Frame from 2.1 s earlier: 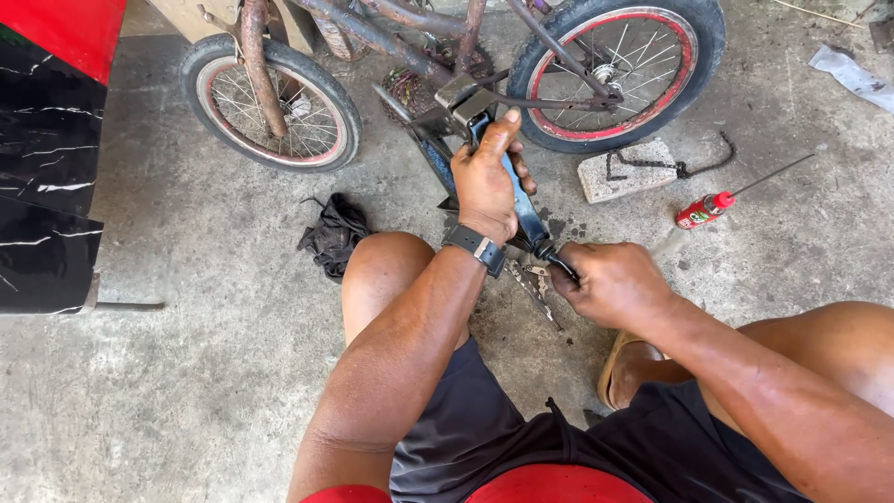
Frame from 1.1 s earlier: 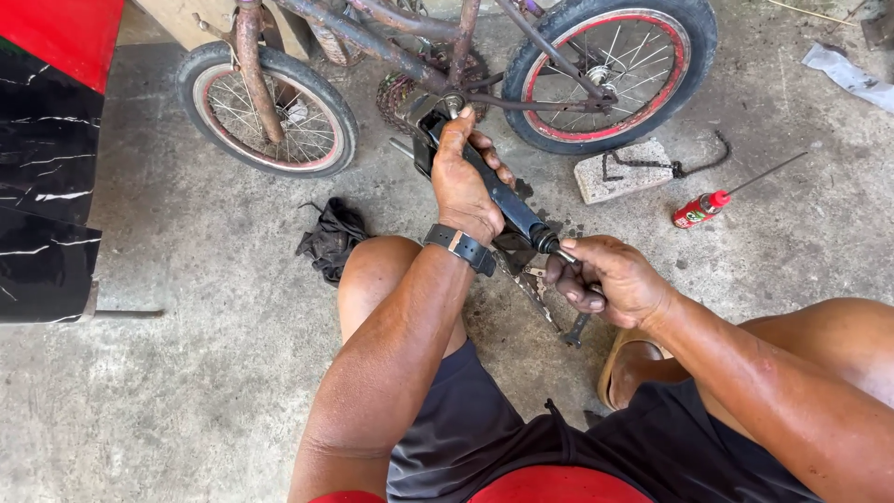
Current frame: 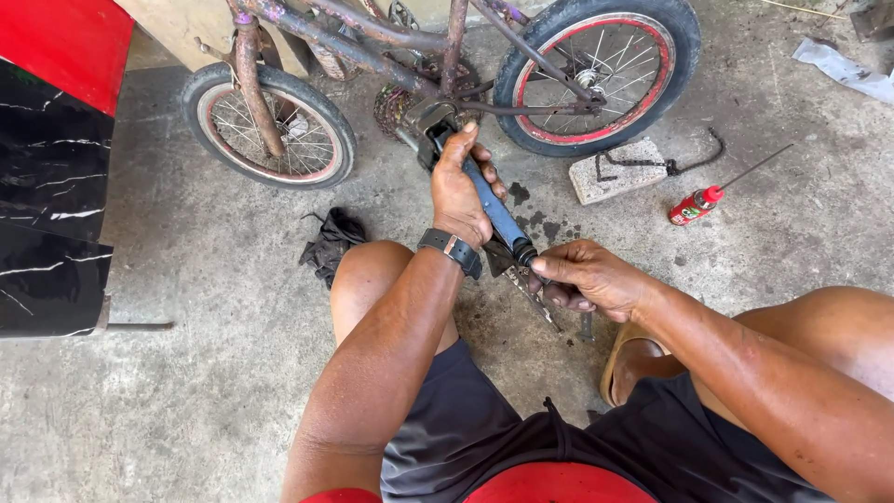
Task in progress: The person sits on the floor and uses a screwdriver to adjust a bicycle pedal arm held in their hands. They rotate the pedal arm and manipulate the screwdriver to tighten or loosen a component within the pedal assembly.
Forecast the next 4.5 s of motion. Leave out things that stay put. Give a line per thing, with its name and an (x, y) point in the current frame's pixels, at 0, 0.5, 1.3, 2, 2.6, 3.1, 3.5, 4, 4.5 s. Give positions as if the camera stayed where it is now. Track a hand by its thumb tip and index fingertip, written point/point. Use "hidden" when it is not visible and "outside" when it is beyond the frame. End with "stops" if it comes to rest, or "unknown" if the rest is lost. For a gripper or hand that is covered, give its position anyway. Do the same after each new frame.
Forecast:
blue and black scissor jack: (478, 186) (479, 186) (485, 187) (488, 189) (499, 191) (484, 168) (472, 171) (478, 170) (474, 180)
metal wrench: (585, 316) (573, 317) hidden hidden hidden hidden hidden (578, 315) (650, 245)
left hand: (471, 124)/(478, 149) (473, 117)/(486, 146) (490, 126)/(498, 153) (498, 127)/(504, 157) (518, 137)/(523, 160) (480, 112)/(505, 139) (453, 104)/(474, 137) (463, 112)/(487, 136) (502, 124)/(504, 150)
right hand: (535, 260)/(534, 287) (543, 253)/(524, 283) (524, 280)/(528, 301) (522, 287)/(522, 305) (523, 281)/(521, 307) (528, 266)/(540, 281) (545, 244)/(546, 267) (545, 253)/(549, 284) (545, 275)/(556, 274)

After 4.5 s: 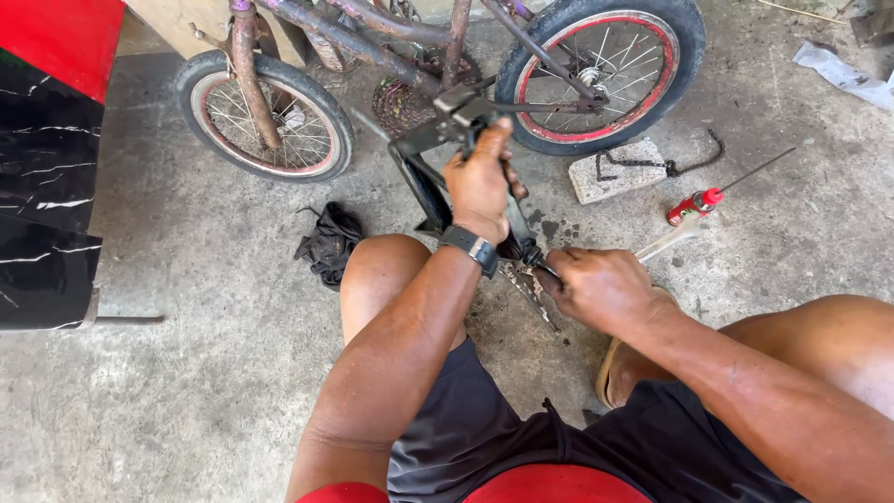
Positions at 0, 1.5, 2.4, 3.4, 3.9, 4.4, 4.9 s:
metal wrench: (654, 249) (569, 320) (579, 312) (579, 311) hidden hidden hidden
left hand: (508, 122)/(508, 150) (476, 107)/(490, 139) (460, 108)/(477, 139) (462, 110)/(477, 141) (496, 114)/(504, 147) (484, 120)/(493, 153) (499, 123)/(503, 150)
right hand: (547, 277)/(558, 275) (551, 250)/(535, 292) (565, 234)/(540, 273) (550, 250)/(538, 274) (531, 288)/(546, 297) (547, 258)/(547, 283) (530, 274)/(538, 294)

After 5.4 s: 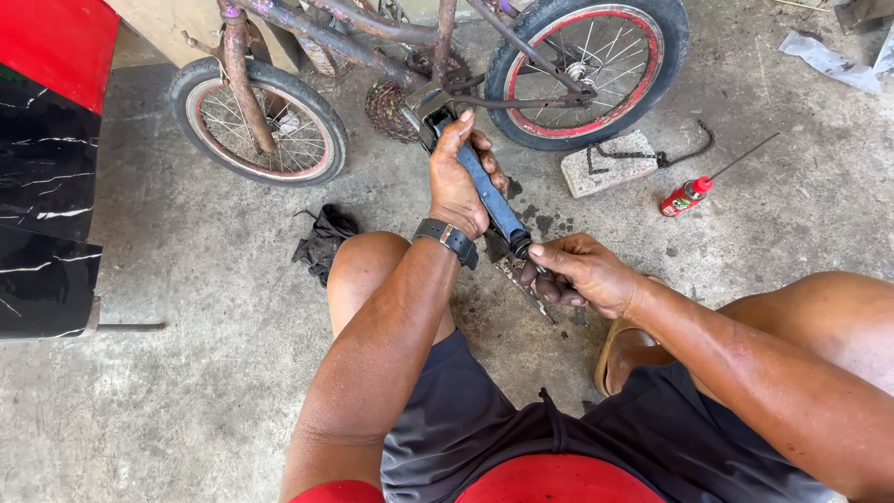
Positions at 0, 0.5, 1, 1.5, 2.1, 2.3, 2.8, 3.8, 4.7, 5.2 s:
blue and black scissor jack: (478, 176) (484, 182) (511, 232) (545, 213) (467, 100) (465, 111) (457, 120) (454, 129) stops
metal wrench: hidden hidden (560, 267) (618, 252) (636, 199) (643, 180) (565, 269) hidden hidden (646, 190)
left hand: (470, 116)/(485, 146) (494, 119)/(501, 150) (564, 220)/(547, 225) (589, 198)/(577, 194) (479, 48)/(472, 66) (470, 64)/(463, 85) (455, 67)/(459, 84) (448, 77)/(454, 94) (443, 82)/(448, 85) (449, 80)/(449, 96)
right hand: (532, 247)/(526, 277) (513, 271)/(516, 295) (504, 323)/(524, 316) (517, 306)/(538, 305) (525, 208)/(534, 228) (528, 220)/(547, 226) (534, 204)/(531, 230) (520, 223)/(524, 234) (522, 212)/(542, 232) (528, 218)/(544, 219)

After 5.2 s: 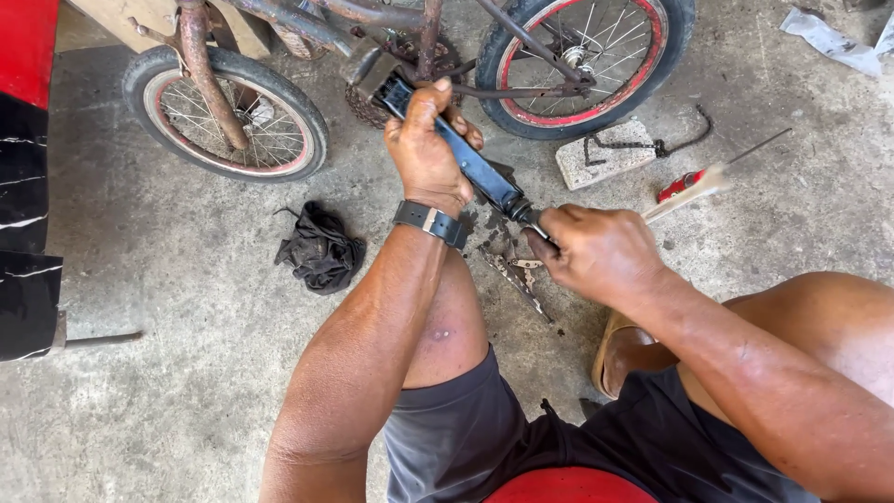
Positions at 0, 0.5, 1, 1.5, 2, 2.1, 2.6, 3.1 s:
metal wrench: (665, 207) (609, 251) (554, 295) (600, 254) (648, 210) (648, 209) (647, 202) (564, 288)
left hand: (446, 85)/(446, 103) (440, 91)/(445, 98) (422, 91)/(429, 89) (426, 83)/(435, 102) (425, 94)/(429, 90) (421, 91)/(426, 88) (427, 89)/(435, 95) (417, 89)/(420, 105)
right hand: (535, 235)/(551, 236) (524, 238)/(524, 244) (546, 199)/(512, 262) (538, 218)/(525, 259) (527, 240)/(544, 235) (537, 221)/(526, 252) (533, 234)/(548, 243) (521, 222)/(520, 242)

